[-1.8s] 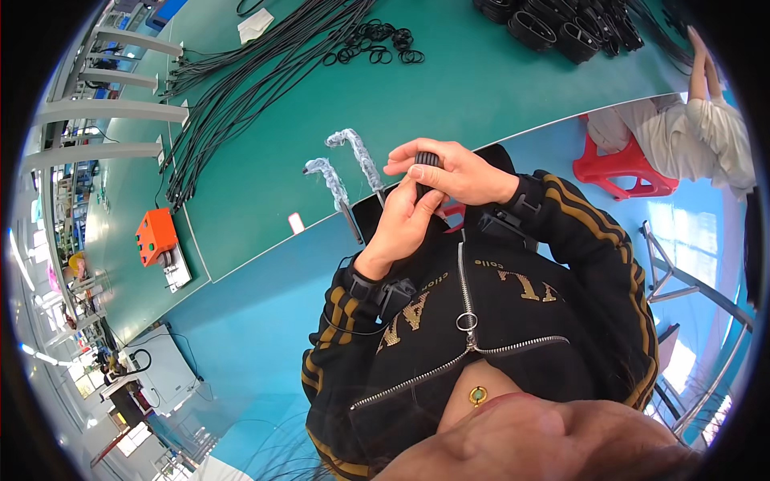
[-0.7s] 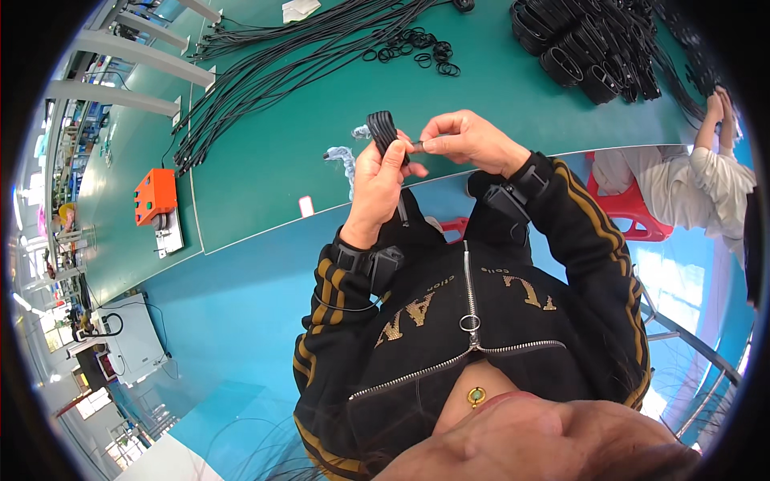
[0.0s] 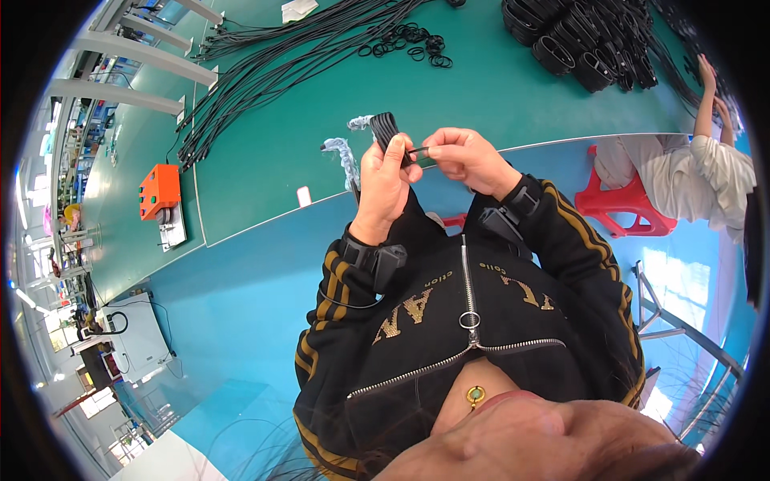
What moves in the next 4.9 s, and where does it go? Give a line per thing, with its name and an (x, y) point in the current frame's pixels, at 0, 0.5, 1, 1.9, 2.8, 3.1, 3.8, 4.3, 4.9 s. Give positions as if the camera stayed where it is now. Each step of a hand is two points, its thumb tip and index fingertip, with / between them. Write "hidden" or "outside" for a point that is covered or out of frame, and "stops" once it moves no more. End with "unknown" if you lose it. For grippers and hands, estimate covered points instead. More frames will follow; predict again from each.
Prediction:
black cable: (389, 136) (408, 150) (405, 150) (428, 175) (439, 184) (438, 177) (447, 164) (495, 133) (611, 7)
black rubber band: (417, 150) (443, 142) (409, 157) (425, 181) (437, 183) (437, 175) (445, 164) hidden hidden
left hand: (395, 137)/(406, 143) (417, 156)/(425, 162) (415, 163)/(427, 169) (432, 193)/(418, 202) (425, 185)/(448, 191) (419, 167)/(441, 171) (435, 175)/(452, 174) (474, 166)/(477, 153) (417, 139)/(424, 137)
right hand: (429, 153)/(428, 156) (459, 155)/(431, 127) (445, 147)/(432, 137) (443, 169)/(426, 161) (454, 168)/(441, 162) (452, 163)/(442, 156) (452, 152)/(441, 144) (500, 131)/(491, 126) outside/(626, 1)

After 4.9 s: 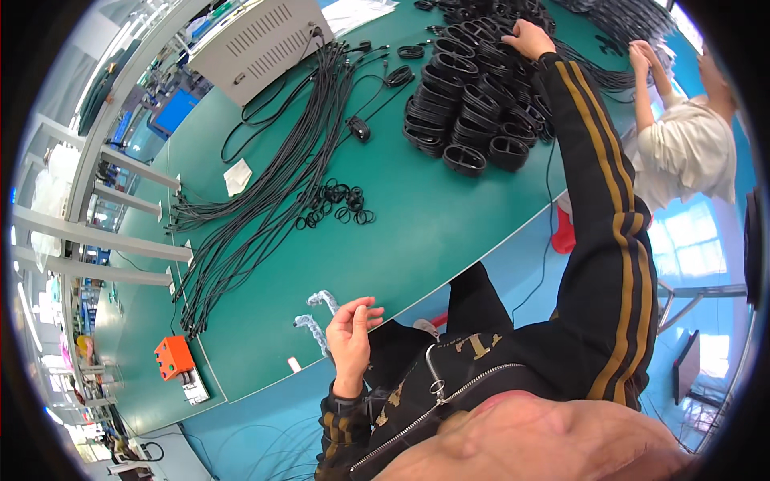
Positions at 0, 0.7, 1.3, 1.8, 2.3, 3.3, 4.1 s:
black cable: hidden hidden (279, 205) (171, 181) (334, 292) (383, 371) (370, 348)
left hand: (362, 307)/(369, 299) (330, 328)/(337, 320) (276, 302)/(274, 294) (186, 236)/(186, 233) (269, 321)/(274, 316) (326, 360)/(363, 343) (356, 329)/(362, 293)
right hand: (504, 32)/(517, 27) (323, 96)/(320, 90) (294, 204)/(291, 199) unknown

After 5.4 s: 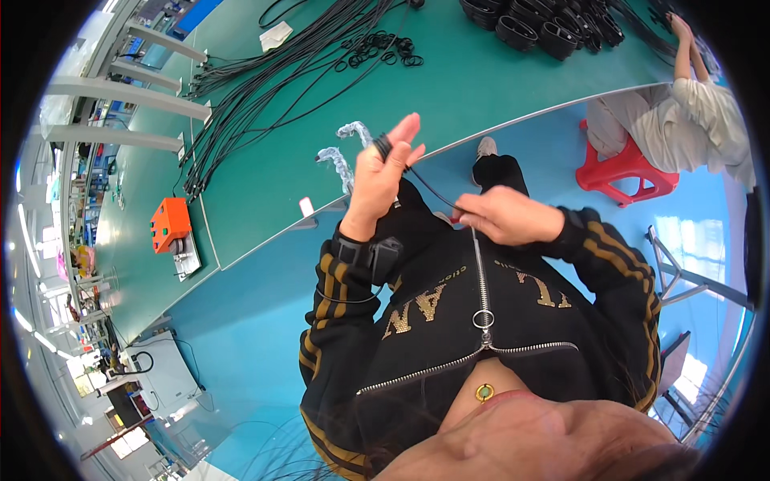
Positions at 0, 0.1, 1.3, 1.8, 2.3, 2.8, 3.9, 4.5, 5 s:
black cable: (390, 153) (420, 169) (429, 176) (426, 169) (428, 170) (435, 171) (441, 152) (442, 144) (419, 143)
left hand: (402, 140)/(410, 118) (432, 165)/(442, 146) (445, 175)/(465, 170) (445, 176)/(464, 154) (446, 180)/(458, 159) (457, 179)/(468, 170) (449, 145)/(462, 146) (449, 165)/(458, 174) (429, 162)/(438, 168)
right hand: (462, 223)/(460, 215) (461, 177)/(455, 170) (441, 156)/(419, 160) (463, 105)/(403, 148) (438, 151)/(428, 151) (433, 146)/(411, 164) (420, 129)/(416, 136) (425, 148)/(411, 134) (405, 149)/(394, 140)

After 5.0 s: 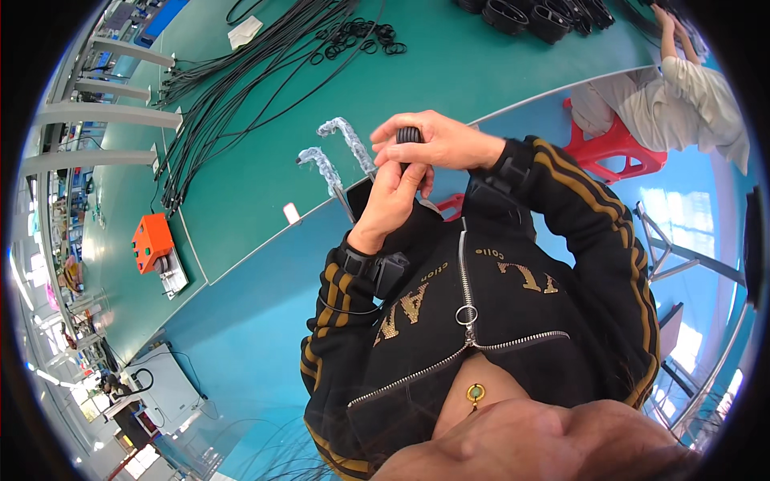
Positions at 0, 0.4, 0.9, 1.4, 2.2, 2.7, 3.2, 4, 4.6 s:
black cable: (409, 139) (366, 153) (350, 131) (369, 129) (402, 146) (401, 140) (413, 154) (423, 149) (466, 49)
black rubber band: hidden hidden (384, 127) (403, 162) (401, 159) (401, 152) (413, 158) (423, 150) hidden
left hand: (421, 160)/(430, 165) (378, 160)/(388, 164) (361, 138)/(374, 142) (362, 137)/(381, 147) (414, 161)/(420, 177) (414, 155)/(419, 168) (404, 155)/(424, 156) (416, 162)/(422, 158) (415, 153)/(415, 143)
right hand: (394, 148)/(381, 137) (383, 53)/(384, 47) (391, 122)/(395, 128) (431, 149)/(408, 151) (431, 151)/(404, 142) (417, 138)/(398, 130) (419, 137)/(409, 132) (425, 132)/(415, 130) (469, 64)/(466, 47)

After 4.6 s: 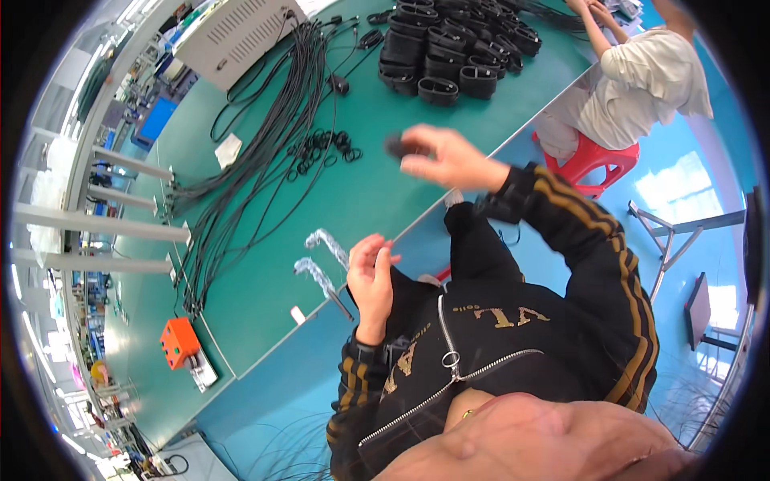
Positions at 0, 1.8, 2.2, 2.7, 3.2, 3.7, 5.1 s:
black cable: hidden (156, 166) (104, 276) (437, 319) (475, 178) (402, 271) (390, 292)
left hand: (385, 251)/(384, 241) (187, 202)/(184, 198) (232, 221)/(212, 173) (389, 335)/(369, 325) (418, 324)/(428, 330) (409, 299)/(431, 312) (354, 263)/(367, 236)

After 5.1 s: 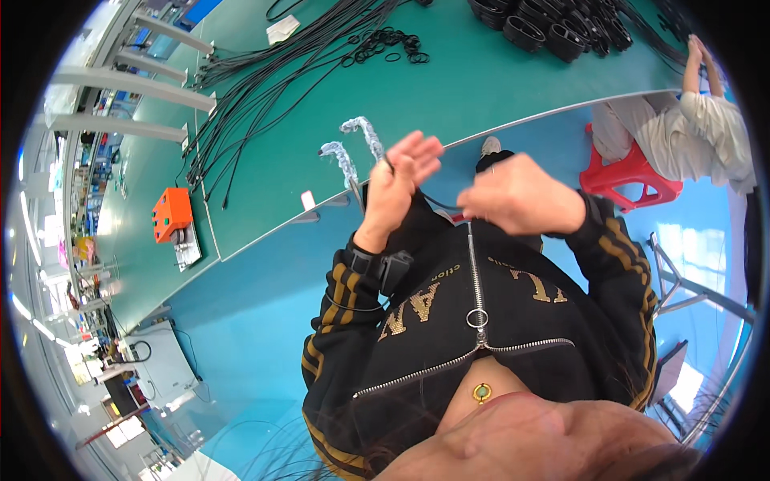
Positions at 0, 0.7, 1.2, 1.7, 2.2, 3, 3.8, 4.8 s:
black cable: (423, 195) (420, 174) (400, 165) (392, 162) (393, 178) (423, 189) (411, 157) (453, 157)
left hand: (396, 151)/(414, 133) (429, 172)/(449, 153) (397, 146)/(412, 117) (376, 135)/(387, 113) (388, 154)/(425, 132) (425, 168)/(456, 164) (422, 149)/(431, 126) (449, 178)/(449, 166)
right hand: (476, 202)/(471, 199) (458, 180)/(454, 175) (466, 216)/(459, 206) (467, 213)/(473, 204) (459, 178)/(455, 177) (454, 161)/(446, 155) (468, 179)/(462, 169) (434, 158)/(425, 155)

